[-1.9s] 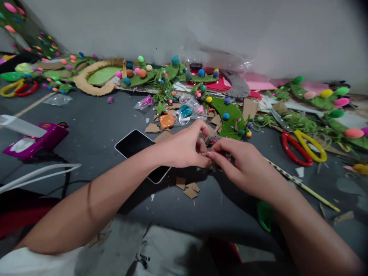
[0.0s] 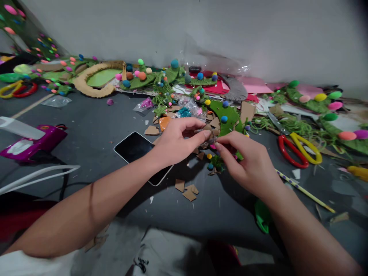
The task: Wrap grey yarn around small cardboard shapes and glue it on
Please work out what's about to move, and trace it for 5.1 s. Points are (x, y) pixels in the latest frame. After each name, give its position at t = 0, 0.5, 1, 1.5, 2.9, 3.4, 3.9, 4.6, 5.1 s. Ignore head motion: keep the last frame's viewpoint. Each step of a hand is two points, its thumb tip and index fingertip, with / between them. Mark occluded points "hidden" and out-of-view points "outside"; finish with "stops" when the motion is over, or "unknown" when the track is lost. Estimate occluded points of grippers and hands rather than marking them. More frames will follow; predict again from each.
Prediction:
small yarn-wrapped cardboard shape: (209, 136) (213, 147) (210, 151) (211, 136) (206, 166) (204, 170) (203, 170) (203, 163) (206, 156)
grey yarn strand: (215, 144) (215, 144) (214, 143) (214, 143) (229, 156) (258, 141) (254, 139) (258, 141) (257, 141)
left hand: (213, 134)/(210, 135) (216, 145)/(213, 145) (210, 153)/(206, 156) (214, 133)/(210, 133) (211, 167)/(206, 165) (208, 169)/(202, 168) (207, 170)/(201, 169) (205, 163)/(202, 162) (209, 158)/(207, 158)
right hand: (218, 149)/(215, 148) (223, 152)/(212, 153) (217, 153)/(215, 154) (219, 150)/(212, 147) (233, 142)/(237, 150) (286, 111)/(276, 109) (316, 73)/(312, 93) (213, 164)/(211, 167) (207, 149)/(212, 158)

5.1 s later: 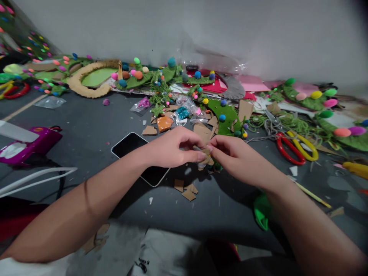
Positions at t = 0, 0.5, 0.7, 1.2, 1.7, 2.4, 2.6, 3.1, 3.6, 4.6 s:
small yarn-wrapped cardboard shape: (205, 156) (206, 147) (204, 141) (210, 146) (206, 144) (209, 134) (213, 149) (207, 147) (210, 135) (205, 129)
grey yarn strand: (256, 140) (259, 139) (257, 140) (258, 139) (256, 140) (260, 137) (260, 138) (259, 138) (259, 135) (215, 139)
left hand: (208, 158)/(206, 157) (207, 150)/(201, 152) (206, 140)/(202, 144) (213, 141)/(212, 143) (207, 144)/(206, 147) (211, 131)/(208, 132) (215, 144)/(212, 145) (208, 148)/(205, 151) (213, 133)/(209, 133) (206, 128)/(204, 132)
right hand: (206, 148)/(212, 158) (208, 147)/(210, 154) (212, 153)/(207, 151) (219, 150)/(211, 154) (215, 152)/(210, 151) (220, 152)/(210, 142) (221, 151)/(211, 157) (214, 154)/(213, 158) (219, 150)/(212, 150) (220, 140)/(219, 149)

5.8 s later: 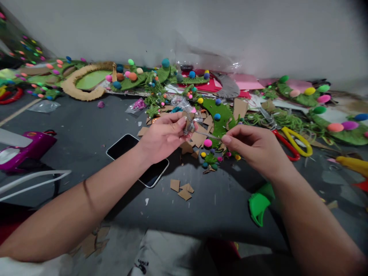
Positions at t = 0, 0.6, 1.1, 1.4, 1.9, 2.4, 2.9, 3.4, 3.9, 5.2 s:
small yarn-wrapped cardboard shape: (189, 123) (168, 107) (151, 97) (153, 98) (161, 105) (164, 105) (162, 103) (162, 104) (140, 92) (144, 92)
grey yarn strand: (210, 136) (227, 125) (240, 128) (236, 133) (230, 142) (185, 128) (193, 132) (199, 134) (257, 146) (248, 115)
left hand: (189, 122)/(184, 128) (168, 103)/(167, 105) (152, 93)/(147, 92) (152, 93)/(148, 91) (162, 100)/(161, 99) (163, 99)/(162, 99) (161, 99)/(161, 98) (160, 101)/(159, 98) (141, 89)/(137, 84) (143, 86)/(138, 86)
right hand: (220, 139)/(225, 145) (278, 140)/(272, 138) (333, 140)/(328, 137) unknown

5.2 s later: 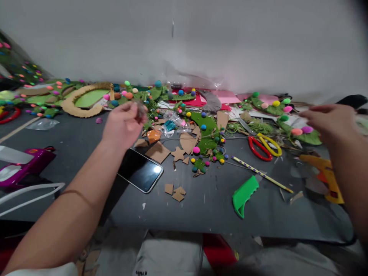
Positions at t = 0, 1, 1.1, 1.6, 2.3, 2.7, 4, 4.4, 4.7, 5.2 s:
small yarn-wrapped cardboard shape: (141, 112) (186, 141) (186, 142) (185, 144) (191, 159) (189, 150) (193, 158) (190, 148) (190, 144) (192, 157)
grey yarn strand: (230, 124) (189, 148) (189, 149) (187, 151) (229, 139) (228, 140) (230, 140) (193, 151) (192, 149) (213, 139)
left hand: (140, 107)/(137, 108) (187, 138)/(185, 139) (188, 139)/(186, 141) (186, 141)/(184, 143) (193, 159)/(193, 160) (190, 150)/(188, 152) (193, 158)/(194, 158) (190, 149)/(189, 151) (191, 142)/(188, 142) (191, 159)/(192, 160)
right hand: (285, 110)/(299, 107) (191, 150)/(187, 152) (192, 152)/(187, 152) (190, 157)/(186, 158) (197, 156)/(194, 161) (196, 155)/(192, 156) (198, 156)/(192, 161) (197, 154)/(195, 157) (195, 154)/(190, 153) (197, 158)/(196, 161)

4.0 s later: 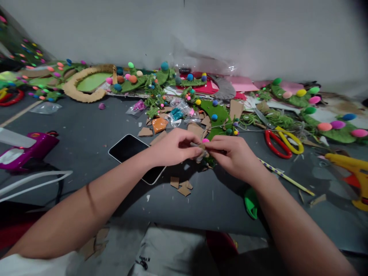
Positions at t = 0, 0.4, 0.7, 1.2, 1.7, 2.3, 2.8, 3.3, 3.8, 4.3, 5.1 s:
small yarn-wrapped cardboard shape: (202, 151) (199, 140) (200, 135) (201, 149) (201, 136) (200, 141) (203, 145) (200, 152) (198, 146) (199, 152) (205, 140)
grey yarn strand: (248, 132) (203, 143) (202, 141) (227, 130) (218, 129) (219, 130) (219, 130) (220, 131) (221, 131) (203, 151) (210, 140)
left hand: (203, 151)/(203, 151) (200, 140)/(197, 142) (202, 132)/(198, 132) (200, 151)/(201, 152) (203, 134)/(199, 134) (201, 141)/(200, 142) (205, 144)/(204, 141) (202, 161)/(201, 159) (199, 148)/(202, 148) (200, 157)/(205, 156) (203, 147)/(200, 133)
right hand: (207, 149)/(201, 153) (207, 147)/(205, 150) (206, 146)/(200, 145) (207, 151)/(205, 154) (208, 144)/(204, 148) (208, 149)/(208, 153) (209, 150)/(207, 155) (207, 153)/(207, 156) (209, 153)/(203, 154) (208, 152)/(205, 153) (207, 142)/(204, 143)

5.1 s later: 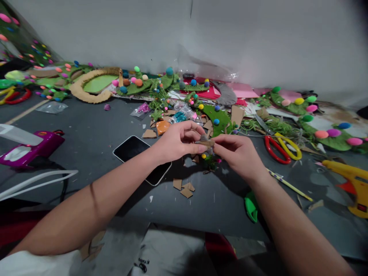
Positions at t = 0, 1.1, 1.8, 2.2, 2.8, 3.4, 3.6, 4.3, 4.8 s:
small yarn-wrapped cardboard shape: (208, 144) (210, 153) (213, 159) (214, 147) (203, 138) (204, 150) (208, 152) (207, 143) (209, 143)
grey yarn strand: (213, 143) (216, 145) (217, 147) (214, 141) (203, 144) (207, 146) (208, 147) (211, 145) (213, 143)
left hand: (207, 151)/(203, 137) (209, 158)/(209, 149) (214, 162)/(211, 154) (215, 154)/(209, 144) (203, 140)/(200, 133) (208, 157)/(208, 152) (209, 159)/(208, 153) (208, 146)/(202, 138) (209, 148)/(204, 140)
right hand: (210, 145)/(207, 146) (222, 140)/(219, 141) (220, 140)/(219, 141) (214, 143)/(215, 147) (210, 153)/(204, 153) (211, 148)/(210, 150) (212, 146)/(214, 149) (210, 146)/(212, 148) (211, 144)/(211, 146)

